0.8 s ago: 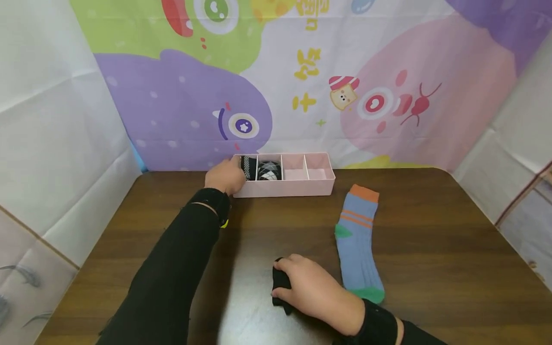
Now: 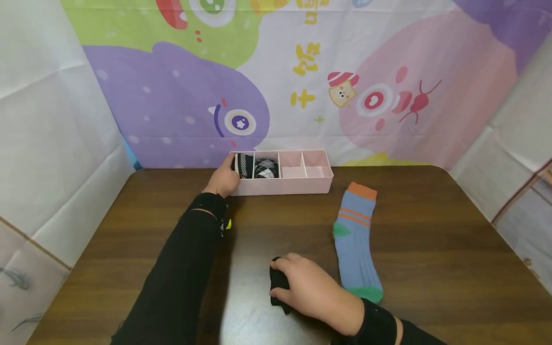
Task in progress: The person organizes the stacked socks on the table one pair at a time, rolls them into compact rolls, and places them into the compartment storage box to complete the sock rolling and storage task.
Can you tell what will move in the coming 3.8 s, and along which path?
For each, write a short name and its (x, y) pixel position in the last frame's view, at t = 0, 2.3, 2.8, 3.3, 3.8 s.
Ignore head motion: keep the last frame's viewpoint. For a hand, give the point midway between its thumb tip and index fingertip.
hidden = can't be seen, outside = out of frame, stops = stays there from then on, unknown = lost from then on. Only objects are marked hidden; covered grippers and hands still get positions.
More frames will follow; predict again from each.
pair of plain black socks: (279, 282) hidden hidden (289, 171) (289, 171)
left hand: (231, 163) (231, 164) (231, 163) (282, 174) (331, 280)
right hand: (267, 274) (282, 165) (282, 172) (310, 171) (339, 200)

